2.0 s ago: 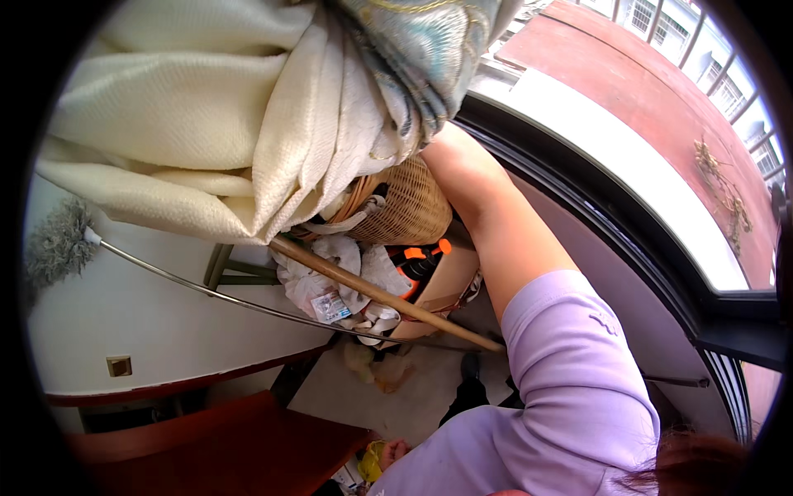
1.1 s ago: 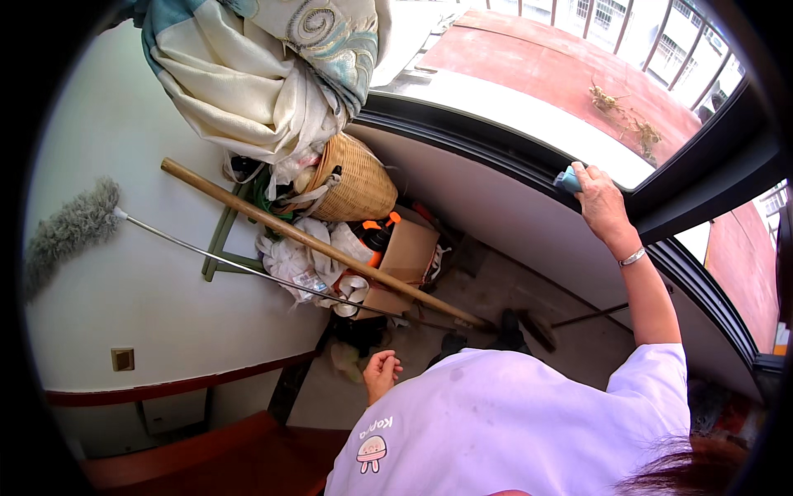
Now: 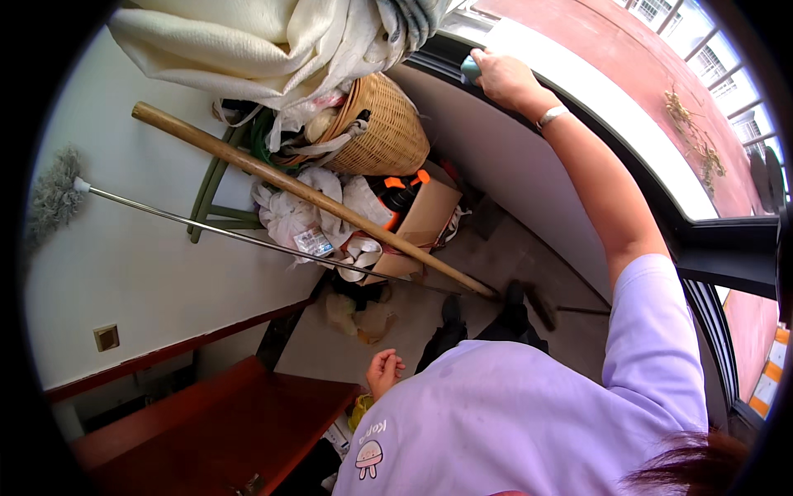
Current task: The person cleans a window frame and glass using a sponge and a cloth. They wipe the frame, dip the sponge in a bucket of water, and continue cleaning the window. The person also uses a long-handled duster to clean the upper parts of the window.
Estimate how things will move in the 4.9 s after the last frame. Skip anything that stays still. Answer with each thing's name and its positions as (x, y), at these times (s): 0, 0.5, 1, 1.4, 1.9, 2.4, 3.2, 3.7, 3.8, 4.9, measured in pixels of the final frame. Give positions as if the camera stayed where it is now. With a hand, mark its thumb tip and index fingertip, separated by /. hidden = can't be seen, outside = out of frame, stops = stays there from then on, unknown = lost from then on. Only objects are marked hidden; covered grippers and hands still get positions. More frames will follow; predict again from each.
light blue cleaning sponge with grey pad: (471, 69) hidden hidden hidden (446, 55) (621, 175) (670, 222) (670, 238) (641, 239) (669, 229)
left hand: (393, 354)/(394, 349) (390, 384)/(390, 380) (400, 398)/(400, 394) (401, 391)/(400, 387) (392, 360)/(393, 355) (411, 329)/(413, 324) (411, 316)/(413, 311) (407, 315)/(410, 310) (423, 304)/(427, 299) (655, 234)/(673, 219)
right hand: (478, 75)/(479, 60) (382, 56)/(386, 57) (358, 58)/(362, 58) (358, 48)/(361, 49) (456, 58)/(455, 53) (631, 188)/(632, 164) (657, 208)/(655, 191) (659, 232)/(660, 219) (634, 243)/(635, 219) (635, 338)/(648, 325)

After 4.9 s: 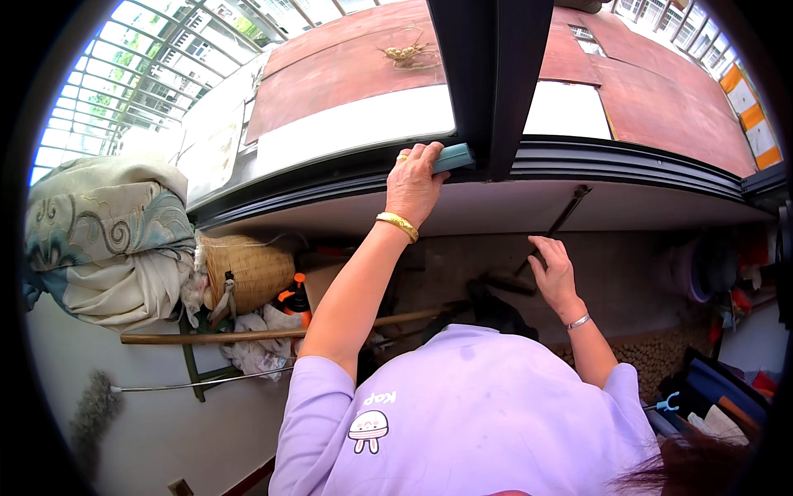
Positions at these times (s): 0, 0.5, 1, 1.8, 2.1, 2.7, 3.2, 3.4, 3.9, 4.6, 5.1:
light blue cleaning sponge with grey pad: (451, 157) (461, 154) (476, 149) (479, 156) (478, 154) (401, 170) (397, 181) (416, 176) (472, 174) (471, 180) (458, 186)
left hand: (445, 175)/(442, 149) (448, 166)/(444, 149) (465, 164)/(460, 145) (460, 168)/(462, 149) (461, 163)/(459, 152) (399, 183)/(393, 162) (389, 198)/(382, 173) (407, 193)/(401, 164) (461, 186)/(460, 159) (454, 196)/(459, 169) (443, 202)/(447, 173)
right hand: (535, 258)/(533, 238) (527, 268)/(522, 253) (537, 275)/(534, 261) (530, 278)/(527, 265) (532, 287)/(529, 276) (528, 283)/(526, 272) (522, 283)/(520, 273) (524, 284)/(522, 274) (525, 284)/(522, 274) (521, 287)/(519, 277) (523, 290)/(521, 280)

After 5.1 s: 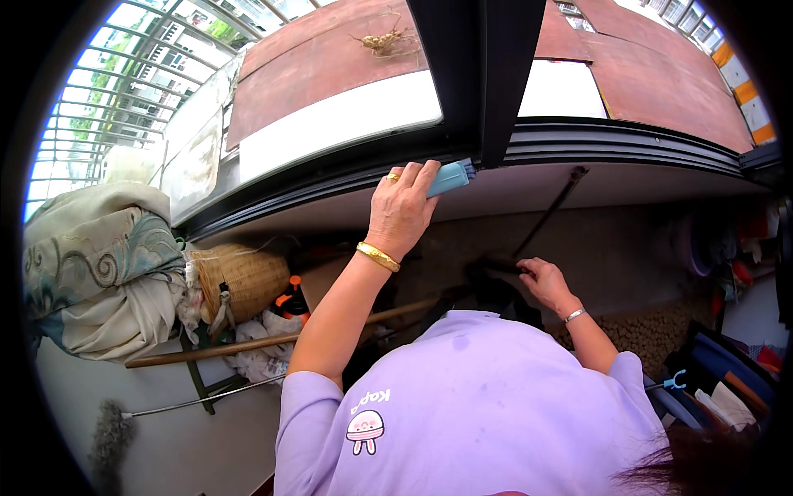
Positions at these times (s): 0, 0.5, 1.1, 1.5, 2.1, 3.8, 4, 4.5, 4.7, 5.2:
light blue cleaning sponge with grey pad: (449, 177) (466, 186) (464, 167) (458, 160) (463, 161) (407, 159) (440, 150) (446, 141) (461, 140) (441, 148)
left hand: (433, 196)/(436, 165) (450, 203)/(455, 175) (449, 184)/(452, 153) (444, 178)/(445, 147) (446, 177)/(454, 146) (398, 176)/(398, 148) (428, 168)/(431, 140) (434, 158)/(435, 130) (450, 154)/(451, 126) (428, 164)/(430, 134)

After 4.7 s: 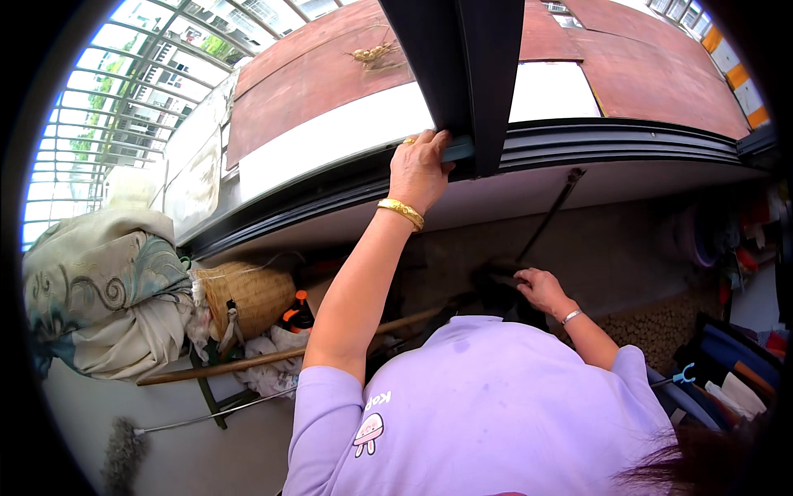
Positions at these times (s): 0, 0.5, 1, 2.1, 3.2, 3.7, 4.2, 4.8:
light blue cleaning sponge with grey pad: (457, 150) (438, 160) (405, 173) (460, 170) (369, 220) (356, 238) (417, 234) (443, 245)
left hand: (447, 165)/(447, 137) (426, 176)/(426, 146) (399, 188)/(397, 160) (449, 184)/(453, 155) (362, 230)/(357, 209) (354, 241)/(335, 227) (411, 229)/(395, 227) (447, 262)/(431, 235)
right hand: (520, 287)/(517, 277) (521, 286)/(517, 276) (520, 287)/(516, 277) (519, 287)/(515, 278) (517, 281)/(514, 271) (517, 280)/(513, 271) (477, 268)/(471, 238) (464, 259)/(450, 232)

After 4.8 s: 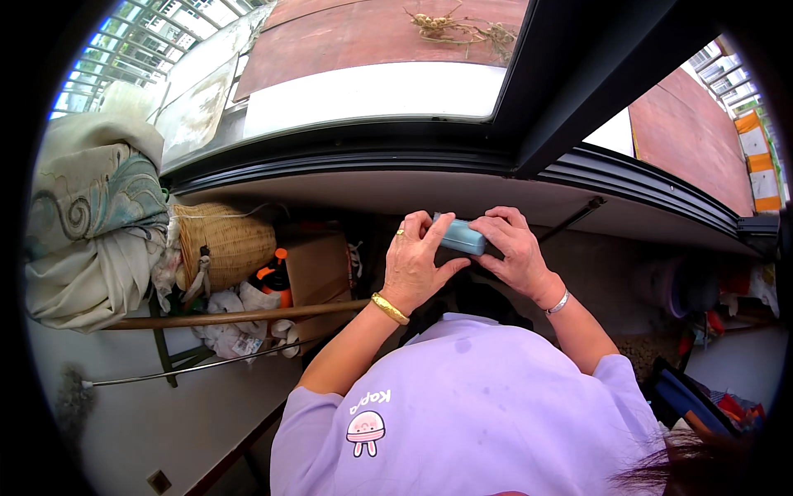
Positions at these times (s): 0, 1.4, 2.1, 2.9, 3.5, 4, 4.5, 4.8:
light blue cleaning sponge with grey pad: (461, 236) (500, 260) (503, 266) stops
left hand: (460, 254)/(452, 222) (490, 171)/(506, 165) (468, 166)/(465, 161) (481, 160)/(506, 168) (490, 160)/(505, 167) (483, 164)/(491, 162) (472, 179)/(469, 173) (479, 166)/(495, 166)
right hand: (478, 254)/(474, 224) (508, 273)/(513, 250) (509, 278)/(514, 257) stops

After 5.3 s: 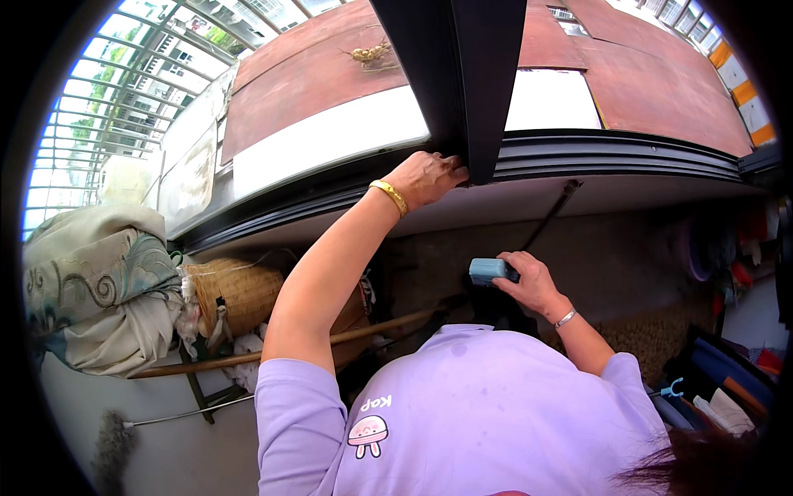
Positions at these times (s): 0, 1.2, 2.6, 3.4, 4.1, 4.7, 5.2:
light blue cleaning sponge with grey pad: (489, 270) (342, 281) (318, 477) outside outside outside outside
left hand: (444, 179)/(454, 175) (384, 432)/(382, 432) outside outside outside outside outside
right hand: (499, 281)/(502, 260) (351, 284)/(331, 256) (321, 479)/(316, 473) outside outside outside outside

